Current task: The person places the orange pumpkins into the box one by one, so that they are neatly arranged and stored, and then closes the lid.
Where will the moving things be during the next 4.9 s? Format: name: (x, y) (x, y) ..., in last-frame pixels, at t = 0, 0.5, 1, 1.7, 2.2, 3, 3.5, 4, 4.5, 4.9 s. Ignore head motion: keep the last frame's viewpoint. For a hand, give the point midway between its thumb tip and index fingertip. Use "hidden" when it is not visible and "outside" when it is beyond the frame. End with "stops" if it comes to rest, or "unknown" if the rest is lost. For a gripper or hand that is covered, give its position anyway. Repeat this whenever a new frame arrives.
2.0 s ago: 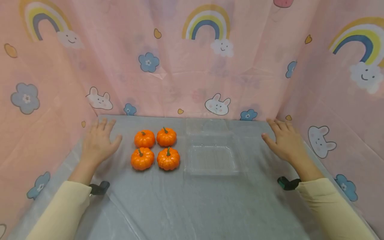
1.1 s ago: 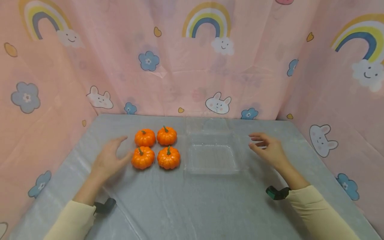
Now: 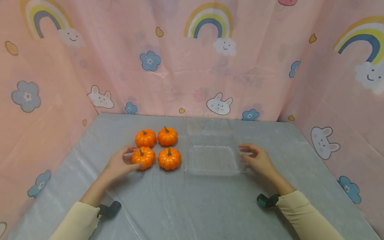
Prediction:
small orange pumpkin: (143, 158) (144, 158) (142, 157) (141, 150) (149, 144) (171, 141) (186, 142) (199, 147) (211, 150) (219, 154)
left hand: (147, 155) (147, 155) (146, 154) (144, 146) (152, 141) (174, 138) (188, 140) (202, 144) (215, 148) (223, 151)

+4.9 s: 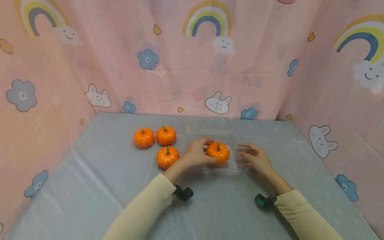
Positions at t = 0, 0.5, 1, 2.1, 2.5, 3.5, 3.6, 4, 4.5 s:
small orange pumpkin: (218, 153) (223, 157) (225, 158) (227, 159) stops
left hand: (221, 151) (227, 153) (229, 155) (231, 155) (230, 153) (216, 144) (213, 144) (200, 139) (185, 139)

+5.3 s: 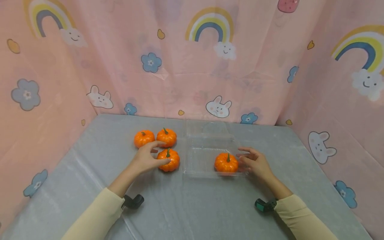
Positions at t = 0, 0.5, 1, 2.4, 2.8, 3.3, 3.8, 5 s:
small orange pumpkin: (169, 161) (169, 160) (169, 160) (170, 149) (179, 147) (187, 146) (194, 148) (204, 155)
left hand: (174, 151) (173, 155) (172, 156) (173, 145) (181, 143) (190, 142) (197, 144) (208, 152)

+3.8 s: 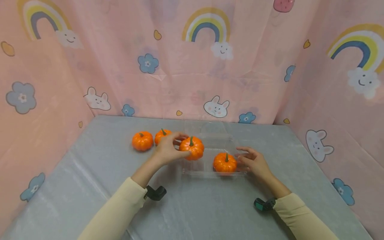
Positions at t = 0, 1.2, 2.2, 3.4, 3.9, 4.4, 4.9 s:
small orange pumpkin: (191, 149) (202, 156) (203, 161) stops
left hand: (195, 145) (206, 152) (209, 157) (207, 158) (207, 147) (191, 140) (175, 137)

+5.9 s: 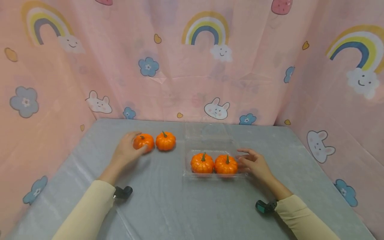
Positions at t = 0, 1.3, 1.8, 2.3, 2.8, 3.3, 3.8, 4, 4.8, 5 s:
small orange pumpkin: (144, 143) (145, 144) (144, 143) (143, 142) (145, 137) (155, 133) (169, 132) (174, 132) (193, 134) (197, 135)
left hand: (150, 139) (148, 138) (148, 138) (146, 137) (149, 133) (158, 129) (173, 128) (178, 128) (196, 129) (201, 131)

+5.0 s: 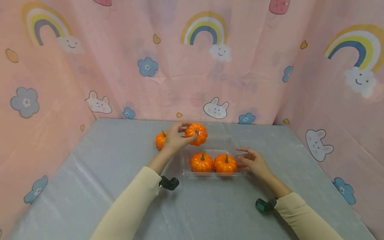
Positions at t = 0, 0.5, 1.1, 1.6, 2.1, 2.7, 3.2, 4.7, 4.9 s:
small orange pumpkin: (196, 134) (207, 139) (213, 142) (216, 143) (216, 143) (216, 143) (216, 143) (222, 144) (222, 144)
left hand: (200, 130) (211, 134) (218, 137) (222, 139) (222, 138) (220, 139) (220, 138) (228, 142) (228, 143)

